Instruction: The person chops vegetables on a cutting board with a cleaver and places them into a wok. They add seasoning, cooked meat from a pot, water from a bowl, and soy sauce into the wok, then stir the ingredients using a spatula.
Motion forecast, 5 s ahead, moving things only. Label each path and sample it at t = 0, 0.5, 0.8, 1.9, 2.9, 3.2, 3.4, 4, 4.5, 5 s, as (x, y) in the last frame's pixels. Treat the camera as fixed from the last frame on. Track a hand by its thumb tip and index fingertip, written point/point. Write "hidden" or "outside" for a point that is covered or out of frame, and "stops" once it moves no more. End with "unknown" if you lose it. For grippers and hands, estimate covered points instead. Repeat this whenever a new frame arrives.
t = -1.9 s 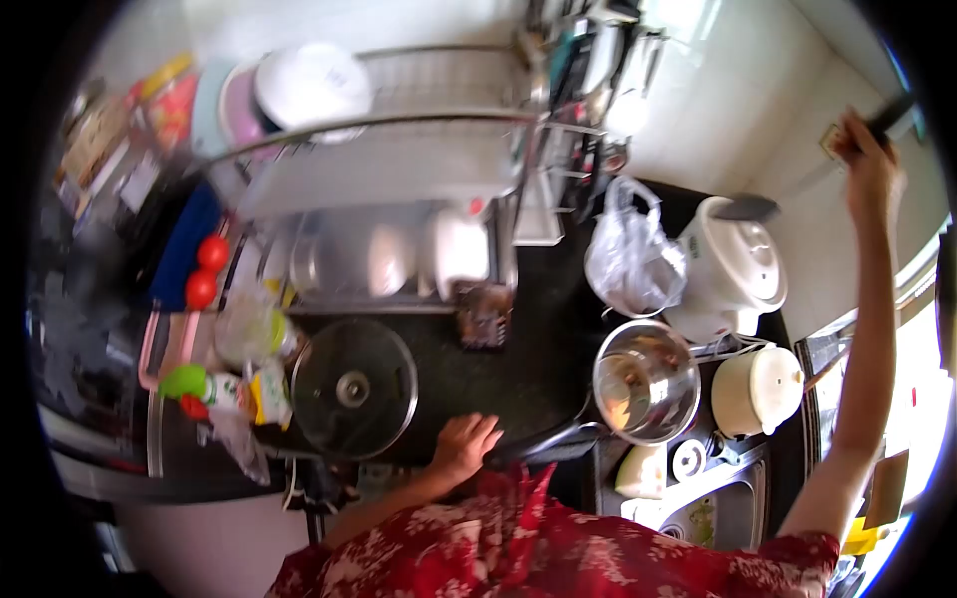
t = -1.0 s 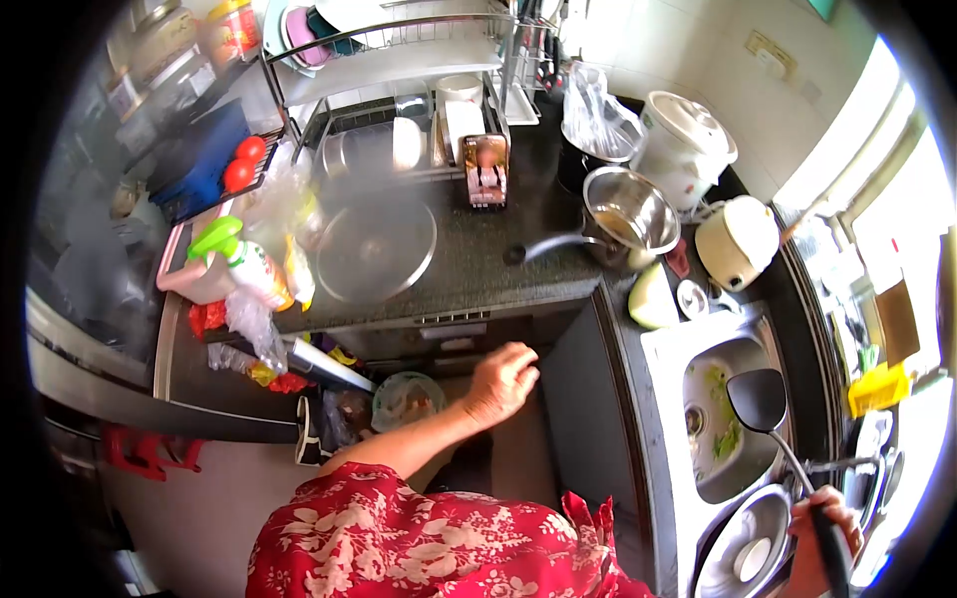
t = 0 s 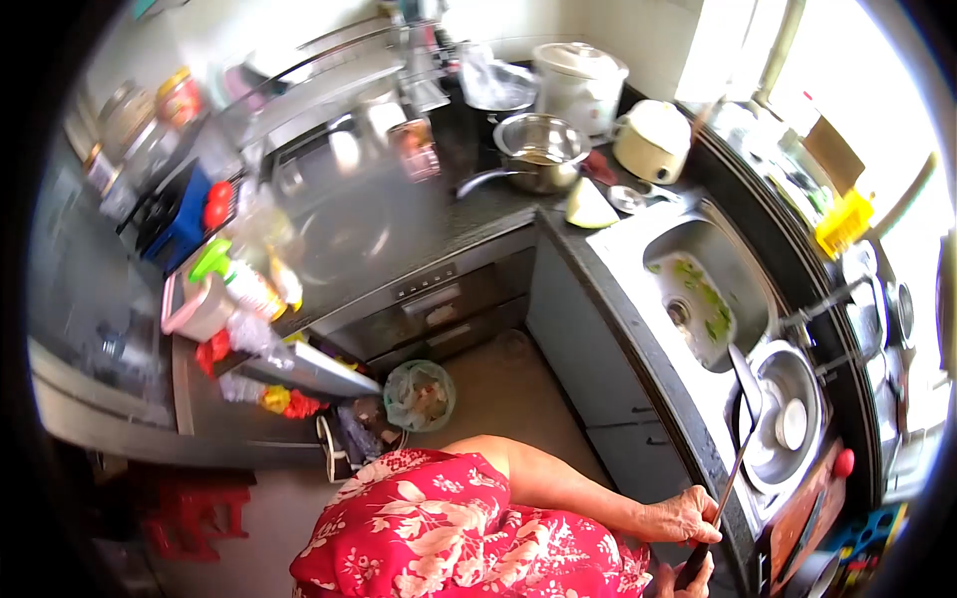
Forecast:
black spatula with steel shaft: (736, 466) outside hidden hidden hidden hidden hidden hidden hidden hidden
left hand: (717, 538)/(705, 541) outside unknown
right hand: (671, 565)/(701, 546) outside unknown

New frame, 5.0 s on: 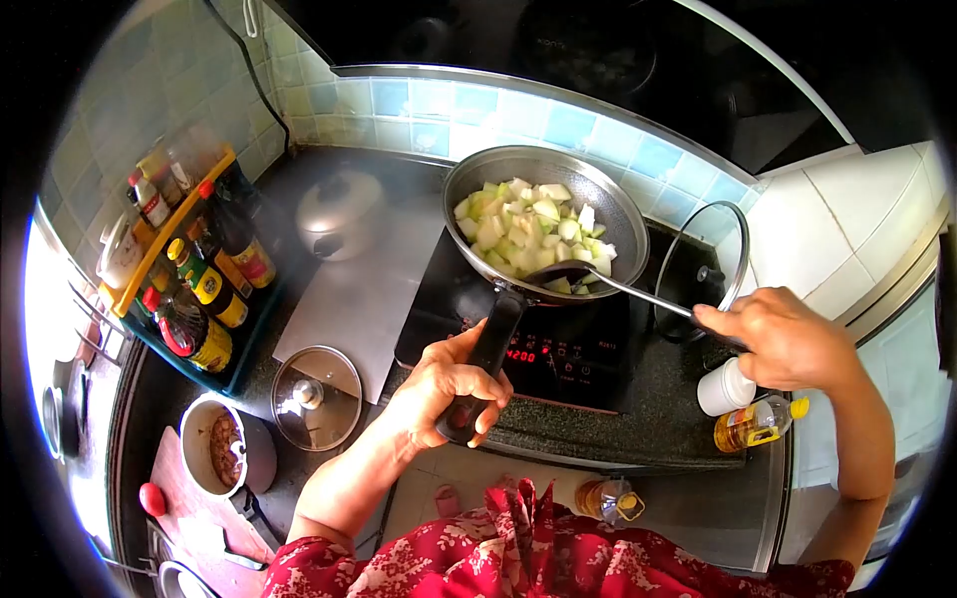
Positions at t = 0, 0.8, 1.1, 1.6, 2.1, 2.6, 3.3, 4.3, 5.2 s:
black spatula with steel shaft: (640, 295) (623, 228) (607, 209) (637, 255) (621, 269) (631, 208) (642, 232) (623, 291) (666, 254)
chopped pale green vegetables: (534, 232) (532, 235) (533, 233) (550, 234) (540, 230) (535, 231) (537, 233) (574, 242) (538, 230)
right hand: (749, 350)/(709, 315) (709, 312)/(680, 260) (663, 243)/(634, 215) (746, 319)/(709, 275) (716, 332)/(688, 289) (691, 279)/(679, 240) (689, 304)/(681, 291) (715, 376)/(683, 318) (724, 319)/(703, 273)

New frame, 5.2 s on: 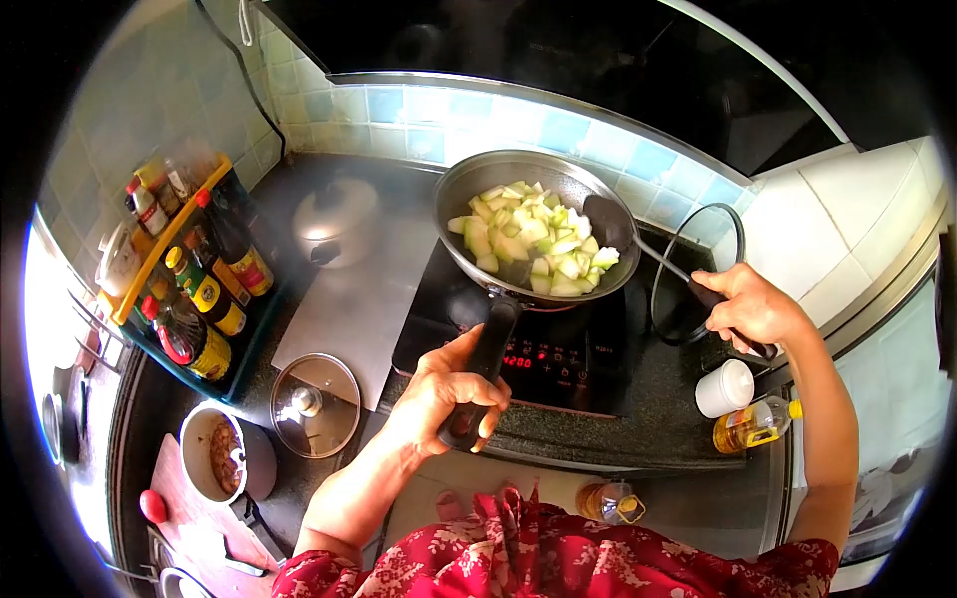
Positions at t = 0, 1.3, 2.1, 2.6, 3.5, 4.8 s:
black spatula with steel shaft: (661, 259) (642, 226) (605, 258) (631, 233) (626, 296) (606, 267)
chopped pale green vegetables: (532, 238) (530, 238) (532, 259) (533, 241) (522, 237) (532, 258)
right hand: (720, 322)/(698, 277) (688, 295)/(672, 252) (711, 340)/(673, 285) (697, 320)/(676, 270) (721, 378)/(691, 328) (706, 338)/(667, 289)

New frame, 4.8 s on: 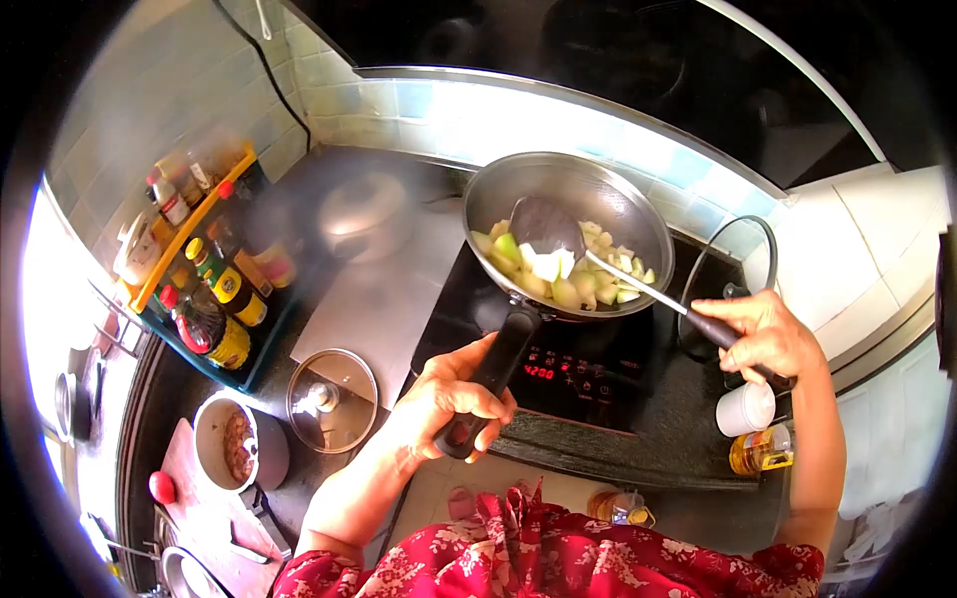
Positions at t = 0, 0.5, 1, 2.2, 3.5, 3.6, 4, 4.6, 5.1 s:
black spatula with steel shaft: (636, 283) (675, 239) (683, 304) (677, 262) (610, 241) (615, 243) (640, 315) (666, 285) (627, 245)
wok with black handle: (568, 235) (567, 236) (565, 235) (572, 234) (565, 234) (567, 235) (571, 235) (559, 238) (550, 240)
chopped pale green vegetables: (559, 269) (561, 255) (534, 260) (566, 246) (548, 254) (546, 256) (588, 265) (530, 254) (523, 258)
right hand: (732, 365)/(697, 310) (740, 328)/(720, 279) (757, 364)/(728, 332) (712, 327)/(698, 293) (683, 291)/(654, 258) (708, 306)/(675, 264) (736, 405)/(706, 349) (721, 365)/(706, 316) (673, 294)/(651, 251)

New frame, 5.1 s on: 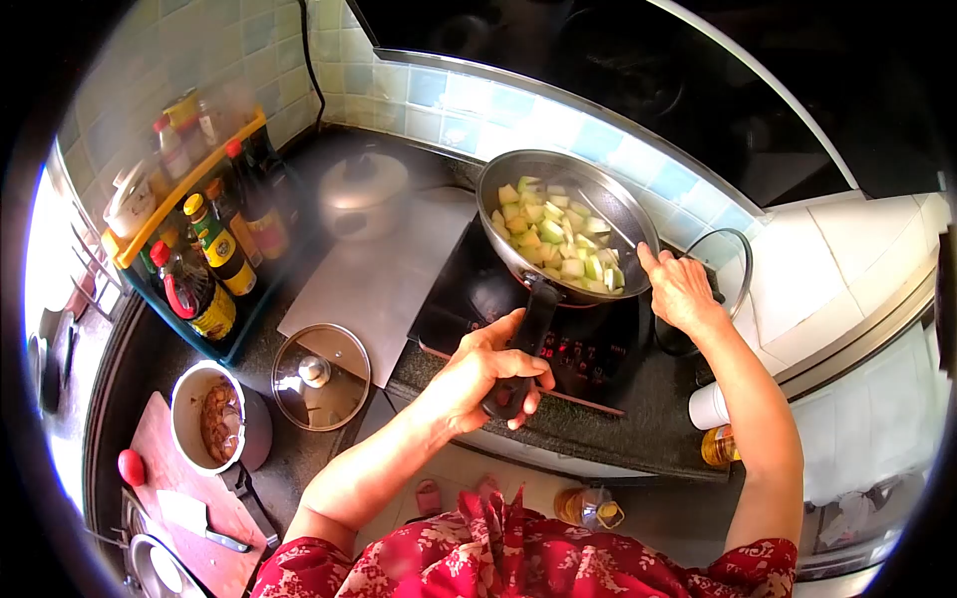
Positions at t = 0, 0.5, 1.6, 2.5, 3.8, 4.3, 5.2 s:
black spatula with steel shaft: (628, 239) (647, 264) hidden hidden hidden hidden hidden
left hand: (540, 365)/(524, 316) (538, 390)/(517, 332) outside unknown
right hand: (665, 285)/(649, 247) (700, 347)/(685, 303) outside (179, 569)/(184, 562) unknown

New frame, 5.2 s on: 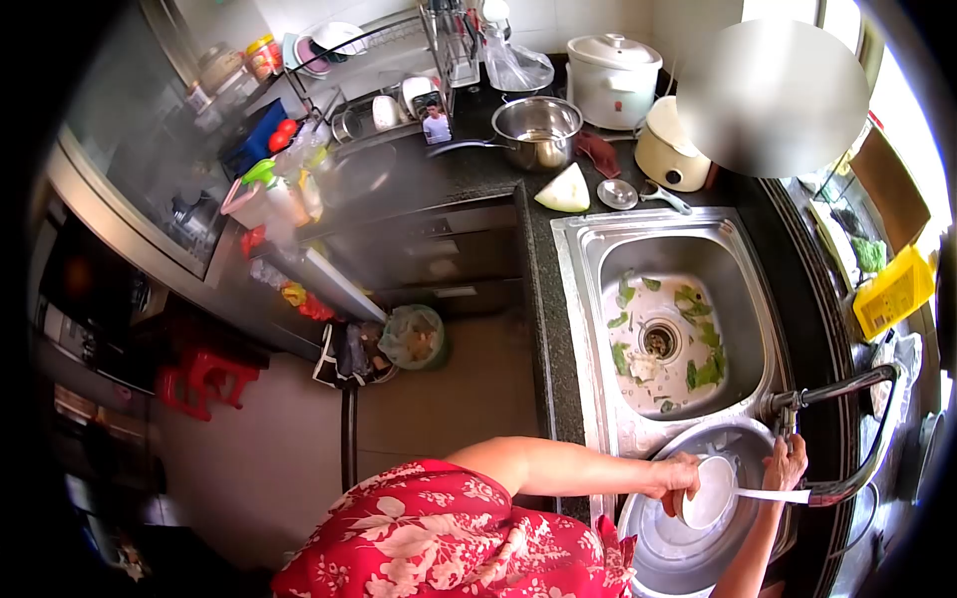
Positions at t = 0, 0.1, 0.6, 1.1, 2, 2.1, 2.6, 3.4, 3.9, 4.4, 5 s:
small white bowl: (709, 492) (709, 494) (708, 507) (722, 575) hidden hidden hidden hidden hidden hidden hidden
left hand: (691, 495)/(706, 479) (691, 496)/(707, 480) (692, 505)/(710, 479) (691, 540)/(702, 529) (743, 476)/(738, 475) (760, 544)/(757, 541) unknown
right hand: (783, 439)/(787, 435) (784, 437)/(789, 434) (772, 479)/(782, 467) (715, 567)/(713, 543) unknown

